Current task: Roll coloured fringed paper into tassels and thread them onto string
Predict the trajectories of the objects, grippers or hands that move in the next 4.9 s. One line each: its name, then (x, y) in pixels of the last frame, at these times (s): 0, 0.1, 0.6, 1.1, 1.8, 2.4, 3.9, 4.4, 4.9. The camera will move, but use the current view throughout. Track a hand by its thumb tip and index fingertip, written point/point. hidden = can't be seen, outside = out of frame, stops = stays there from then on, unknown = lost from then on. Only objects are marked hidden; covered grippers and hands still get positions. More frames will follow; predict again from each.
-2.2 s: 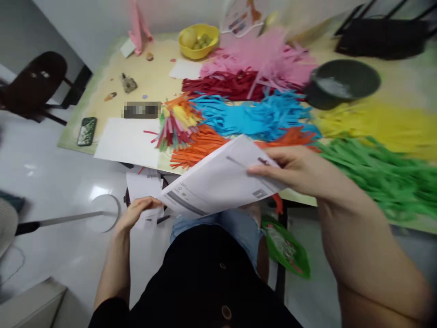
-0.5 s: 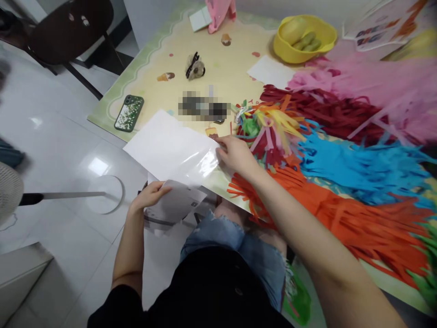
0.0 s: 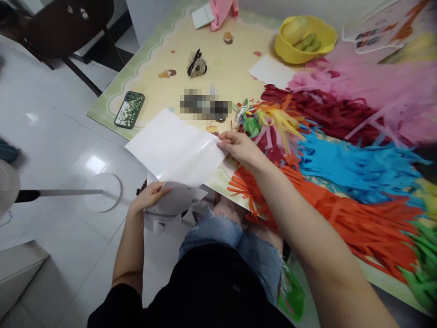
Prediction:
printed packaging bag with garland picture: (172, 200) (172, 200) (170, 223) (186, 215) (191, 194) (192, 194) stops
glossy white sheet: (177, 149) (178, 150) (171, 165) (168, 146) (159, 143) stops
left hand: (173, 188)/(172, 196) (173, 189)/(172, 196) (165, 194)/(161, 202) (183, 189)/(189, 192) (196, 162)/(201, 161) (196, 161)/(200, 161) (197, 154)/(195, 145) (198, 155)/(197, 151) (197, 152)/(197, 147)
right hand: (215, 146)/(215, 144) (217, 146)/(215, 144) (215, 155)/(208, 146) (214, 144)/(207, 136) (201, 135)/(193, 133) (200, 136)/(192, 134) stops

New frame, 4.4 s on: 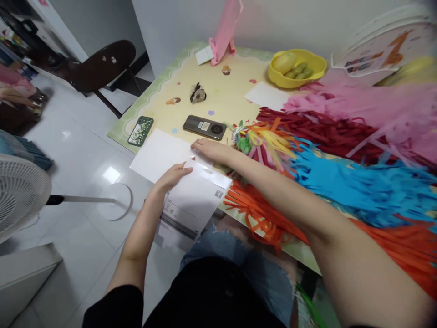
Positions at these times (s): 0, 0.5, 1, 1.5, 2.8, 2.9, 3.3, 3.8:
printed packaging bag with garland picture: (192, 202) (192, 202) (192, 202) (192, 202) (193, 206) (195, 206) (218, 215) (220, 224)
left hand: (195, 169)/(197, 166) (195, 168)/(197, 162) (194, 168)/(197, 169) (194, 168)/(197, 167) (195, 169)/(193, 173) (195, 167)/(195, 169) (200, 177)/(201, 172) (185, 188)/(188, 180)
right hand: (196, 152)/(191, 151) (197, 152)/(191, 152) (198, 154)/(191, 153) (198, 154)/(193, 154) (224, 141)/(230, 126) (230, 147)/(240, 128) (230, 180)/(244, 156) (244, 197)/(256, 161)

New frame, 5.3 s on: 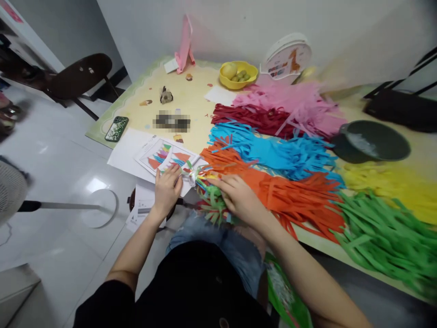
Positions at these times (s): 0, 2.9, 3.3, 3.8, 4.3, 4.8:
printed packaging bag with garland picture: (167, 162) (226, 191) (251, 161) (254, 188) (278, 204) (261, 217)
left hand: (179, 176)/(183, 171) (178, 185)/(183, 175) (213, 194)/(210, 181) (245, 191)/(234, 178) (258, 200)/(246, 183) (245, 179)/(241, 176)
right hand: (227, 191)/(209, 179) (253, 195)/(245, 190) (256, 183)/(266, 167) (265, 204)/(267, 189) (331, 196)/(350, 190) (303, 203)/(303, 203)

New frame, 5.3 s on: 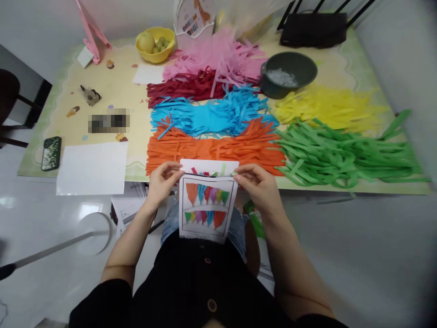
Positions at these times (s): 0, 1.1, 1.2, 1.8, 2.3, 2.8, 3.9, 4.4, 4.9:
printed packaging bag with garland picture: (207, 200) (208, 207) (209, 207) (209, 211) (209, 215) (209, 217) (189, 212) (176, 217) (172, 221)
left hand: (184, 172)/(182, 165) (196, 177)/(200, 172) (196, 178)/(203, 173) (195, 180)/(204, 180) (193, 182)/(202, 183) (190, 187)/(201, 186) (173, 192)/(176, 185) (166, 193)/(169, 188) (167, 195)/(169, 192)
right hand: (233, 176)/(236, 170) (226, 180)/(218, 174) (227, 178)/(219, 175) (229, 181)/(220, 182) (231, 186)/(220, 186) (234, 191)/(220, 190) (205, 188)/(197, 186) (177, 191)/(176, 189) (169, 189)/(172, 194)

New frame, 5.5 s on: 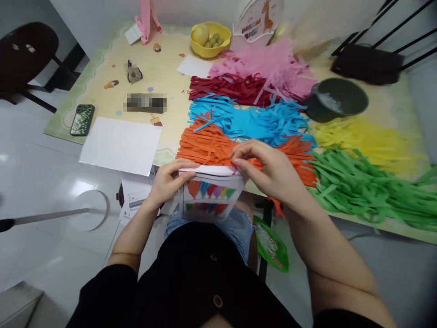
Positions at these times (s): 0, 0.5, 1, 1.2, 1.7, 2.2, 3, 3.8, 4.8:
printed packaging bag with garland picture: (210, 194) (218, 200) (226, 200) (227, 200) (225, 201) (227, 201) (232, 200) stops
left hand: (197, 174)/(200, 170) (210, 179)/(213, 179) (218, 185)/(221, 178) (219, 183)/(221, 179) (221, 183)/(224, 182) (222, 181)/(224, 181) (222, 181)/(223, 181) (230, 184)/(234, 185) (244, 191)/(245, 185)
right hand: (233, 162)/(233, 166) (242, 188)/(234, 185) (248, 180)/(239, 177) (248, 181)/(243, 175) (231, 198)/(239, 194) (236, 200)/(231, 193) (270, 185)/(266, 174) (226, 200)/(236, 197) (254, 191)/(246, 181)

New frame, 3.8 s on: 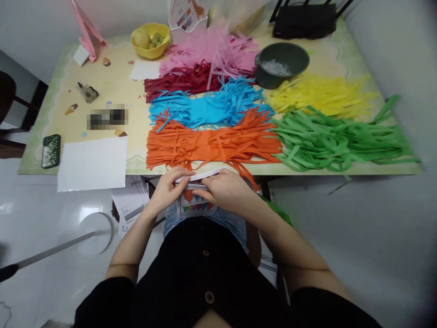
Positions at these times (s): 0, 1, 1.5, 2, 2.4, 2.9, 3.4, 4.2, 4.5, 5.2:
printed packaging bag with garland picture: (197, 195) (198, 194) (201, 193) (201, 194) (201, 195) (202, 195) (202, 196) (158, 199) (129, 208) (114, 205)
glossy white sheet: (93, 164) (93, 164) (93, 164) (93, 164) (93, 164) (93, 164) (93, 164) (93, 164) (93, 164) (107, 167)
left hand: (190, 178)/(196, 178) (205, 181)/(208, 174) (210, 180)/(210, 178) (214, 184)/(214, 177) (213, 180)/(214, 178) (211, 181)/(212, 180) (200, 186)/(205, 179) (153, 192)/(155, 186) (121, 203)/(126, 198) (115, 182)/(118, 183)
right hand: (194, 193)/(206, 187) (214, 179)/(208, 170) (214, 180)/(213, 174) (216, 183)/(211, 173) (216, 184)/(209, 173) (217, 183)/(208, 174) (214, 184)/(208, 178) (165, 185)/(158, 183) (135, 180)/(132, 180) (145, 174)/(144, 171)

